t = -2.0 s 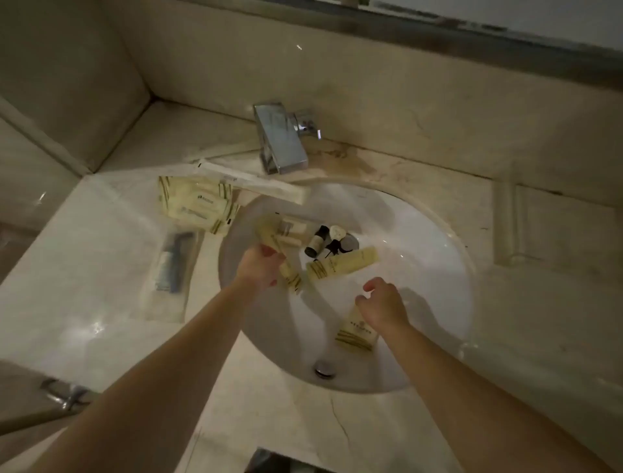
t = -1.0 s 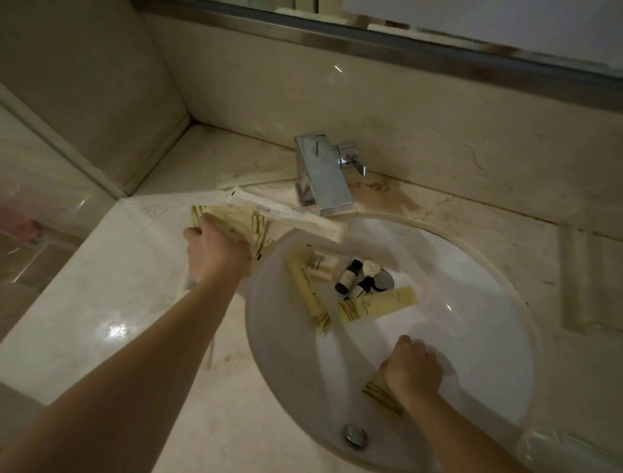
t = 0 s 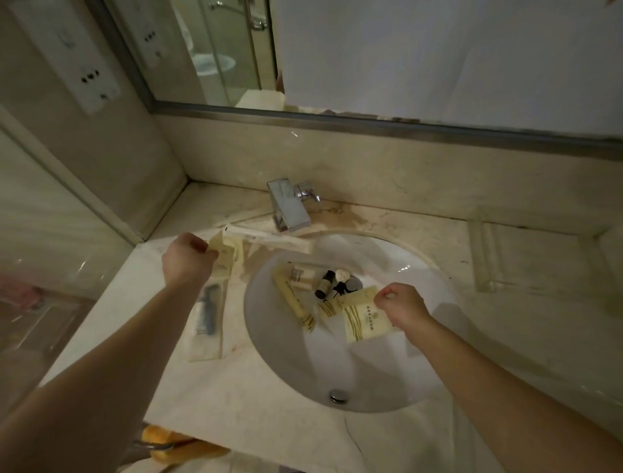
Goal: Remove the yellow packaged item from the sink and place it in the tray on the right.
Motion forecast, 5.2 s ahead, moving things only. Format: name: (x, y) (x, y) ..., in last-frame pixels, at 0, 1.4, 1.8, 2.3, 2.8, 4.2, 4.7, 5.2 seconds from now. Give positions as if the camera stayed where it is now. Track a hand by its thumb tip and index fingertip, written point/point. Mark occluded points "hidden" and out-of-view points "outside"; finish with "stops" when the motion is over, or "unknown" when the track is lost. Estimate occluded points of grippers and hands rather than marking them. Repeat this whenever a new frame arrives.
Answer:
square yellow striped sachet: (368, 318) (574, 404) (554, 415) (480, 412) (476, 418) stops
square yellow striped sachet: (220, 256) (518, 436) outside outside stops
long yellow striped packet: (293, 300) (293, 300) (293, 300) (293, 300) (293, 300) (302, 289) (401, 318) (503, 344)
long yellow striped packet: (348, 299) (348, 299) (348, 299) (348, 299) (348, 299) (366, 299) (465, 310) (574, 356)
left hand: (215, 252)/(208, 247) (483, 400)/(504, 394) (495, 452)/(497, 447) (449, 395)/(440, 378) (324, 328)/(320, 327) (304, 305)/(306, 297) (389, 294)/(402, 292) (496, 332)/(502, 297)
right hand: (376, 298)/(373, 300) (603, 395)/(593, 393) (586, 409)/(573, 402) (509, 403)/(498, 399) (480, 349)/(482, 349) (360, 305)/(362, 304) (458, 310)/(453, 302) (571, 345)/(568, 329)

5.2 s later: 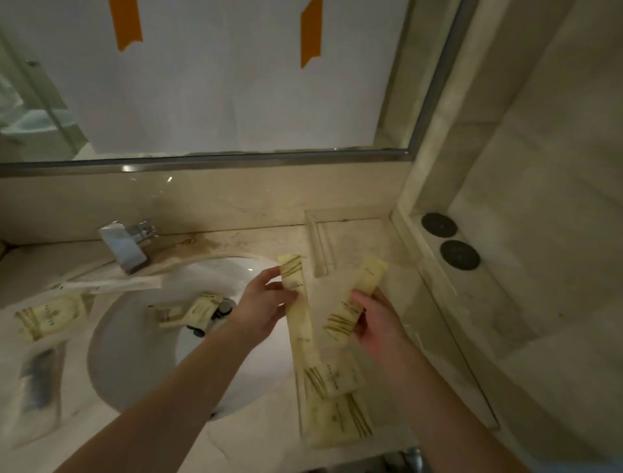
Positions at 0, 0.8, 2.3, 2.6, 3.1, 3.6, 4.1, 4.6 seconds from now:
square yellow striped sachet: (338, 419) (338, 419) (338, 419) (338, 419) (338, 419) (338, 419) (335, 417) (357, 351)
long yellow striped packet: (298, 307) (311, 293) (364, 347) (354, 351) (349, 350) (353, 352) stops
long yellow striped packet: (355, 300) (379, 349) (360, 359) hidden hidden hidden hidden hidden
left hand: (295, 300)/(295, 272) (283, 306)/(278, 292) (327, 350)/(332, 339) (311, 345)/(316, 336) (328, 376)/(321, 362) (324, 385)/(327, 364) (325, 380)/(325, 362) (343, 338)/(334, 340)
right hand: (349, 293)/(347, 283) (375, 350)/(374, 348) (381, 346)/(381, 343) (375, 352)/(375, 351) (368, 342)/(381, 341) (368, 350)/(390, 352) (341, 407)/(349, 397) (360, 372)/(364, 365)

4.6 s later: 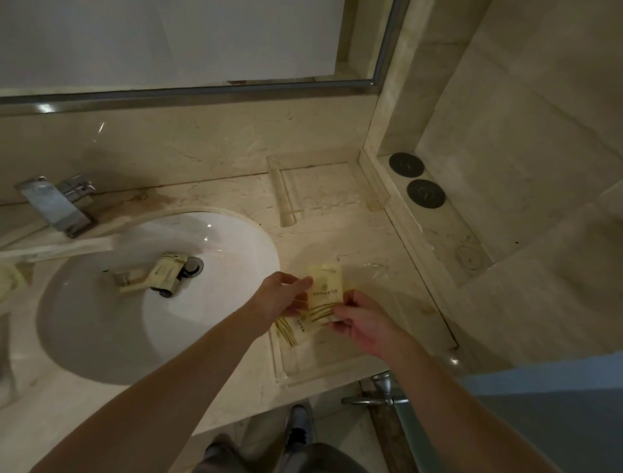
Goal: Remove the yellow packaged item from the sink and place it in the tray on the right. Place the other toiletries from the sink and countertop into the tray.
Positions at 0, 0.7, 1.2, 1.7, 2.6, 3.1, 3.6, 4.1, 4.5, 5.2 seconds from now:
square yellow striped sachet: (325, 293) (315, 349) (305, 343) (303, 343) (302, 350) stops
square yellow striped sachet: (166, 272) (166, 272) (166, 272) (166, 272) (166, 272) (166, 272) (163, 270) (164, 267) (159, 267) (322, 261)
square yellow striped sachet: (9, 281) (9, 281) (9, 281) (9, 281) (9, 281) (9, 281) (6, 289) outside (55, 304) (266, 252)
left hand: (311, 281)/(303, 285) (299, 312)/(299, 306) (288, 303)/(274, 286) (296, 310)/(277, 285) (221, 284)/(205, 289) (51, 333)/(46, 340) outside outside (5, 315)/outside (237, 264)/(237, 248)
right hand: (330, 312)/(333, 305) (335, 339)/(327, 332) (310, 344)/(326, 332) (307, 336)/(318, 316) (255, 285)/(261, 289) (155, 287)/(154, 292) (149, 275)/(175, 264) (162, 282)/(166, 281) (162, 282)/(152, 264) (330, 257)/(317, 252)

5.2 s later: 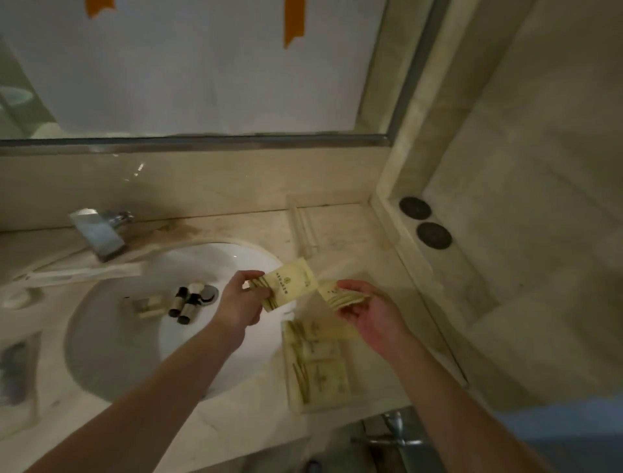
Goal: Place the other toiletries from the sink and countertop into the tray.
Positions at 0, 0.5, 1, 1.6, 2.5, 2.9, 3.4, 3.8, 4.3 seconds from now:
square yellow striped sachet: (342, 295) (374, 362) (344, 369) (324, 379) (325, 384) stops
square yellow striped sachet: (285, 284) (320, 318) (319, 322) (312, 335) (330, 361) (325, 350) (316, 347) stops
long yellow striped packet: (326, 328) (326, 328) (326, 328) (326, 328) (326, 328) (334, 317) (334, 319) (335, 322) (335, 330)
left hand: (263, 295)/(264, 279) (301, 327)/(301, 313) (302, 332)/(302, 318) (296, 338)/(298, 323) (307, 334)/(307, 324) (301, 325)/(301, 321) (317, 355)/(302, 324) (318, 353)/(303, 323) (318, 376)/(292, 330)
right hand: (350, 292)/(338, 287) (382, 356)/(382, 335) (355, 365)/(360, 355) (329, 362)/(336, 344) (345, 350)/(350, 343) (341, 339)/(345, 337) (326, 334)/(336, 332) (333, 342)/(338, 345) (335, 347)/(343, 357)

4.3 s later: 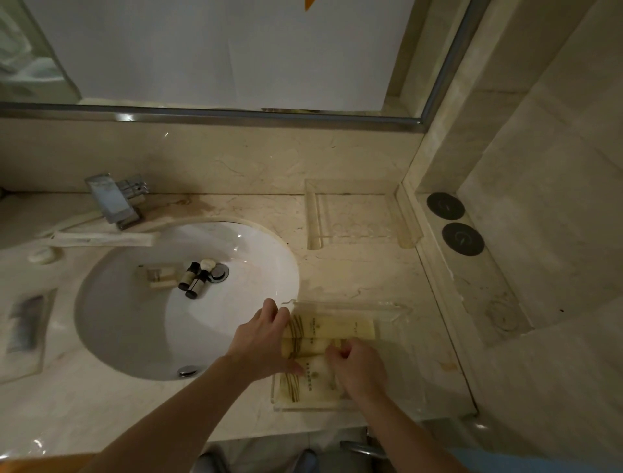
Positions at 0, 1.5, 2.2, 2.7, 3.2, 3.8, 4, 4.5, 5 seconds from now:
razor kit in clear wrapper: (25, 332) (25, 332) (25, 332) (34, 316) (29, 320) (94, 304) (158, 303) (289, 331) (305, 344)
small clear packet of cotton pads: (160, 276) (160, 276) (150, 275) (144, 274) (151, 283) (156, 267) (214, 263) (367, 328) (379, 361)
left hand: (306, 373)/(286, 321) (61, 336)/(48, 341) (20, 311)/outside (35, 304)/(18, 309) (36, 293)/(18, 306) (96, 271)/(86, 265) (162, 272)/(156, 265) (290, 298)/(285, 290) (309, 313)/(299, 305)
right hand: (329, 346)/(336, 357) (146, 307)/(147, 315) (90, 270)/(84, 274) (132, 288)/(147, 260) (144, 291)/(147, 282) (174, 273)/(162, 266) (222, 270)/(219, 267) (368, 331)/(368, 324) (369, 370)/(406, 355)

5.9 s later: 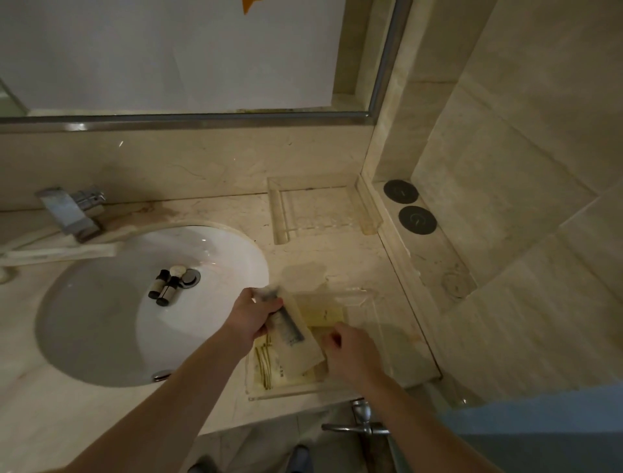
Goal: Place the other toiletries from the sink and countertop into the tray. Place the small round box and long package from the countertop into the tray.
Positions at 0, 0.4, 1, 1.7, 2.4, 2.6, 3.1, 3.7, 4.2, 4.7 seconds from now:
long yellow striped packet: (317, 316) (316, 316) (315, 316) (310, 300) (303, 316) (304, 314) (301, 311) (301, 311) hidden hidden
razor kit in clear wrapper: (290, 332) (330, 333) (364, 328) (335, 332) (326, 347) (327, 348) (326, 341) (319, 351) hidden hidden
left hand: (281, 300)/(271, 295) (313, 298)/(313, 298) (312, 326)/(310, 306) (307, 317)/(309, 303) (312, 324)/(312, 307) (329, 341)/(312, 309) (328, 350)/(309, 315) (299, 317)/(291, 293) (97, 329)/(85, 320) outside
right hand: (323, 336)/(327, 345) (329, 327)/(337, 332) (368, 321)/(376, 325) (337, 327)/(341, 332) (332, 336)/(344, 327) (334, 334)/(340, 327) (331, 352)/(335, 347) (314, 320)/(322, 330) (166, 315)/(168, 322) (104, 302)/(97, 307)

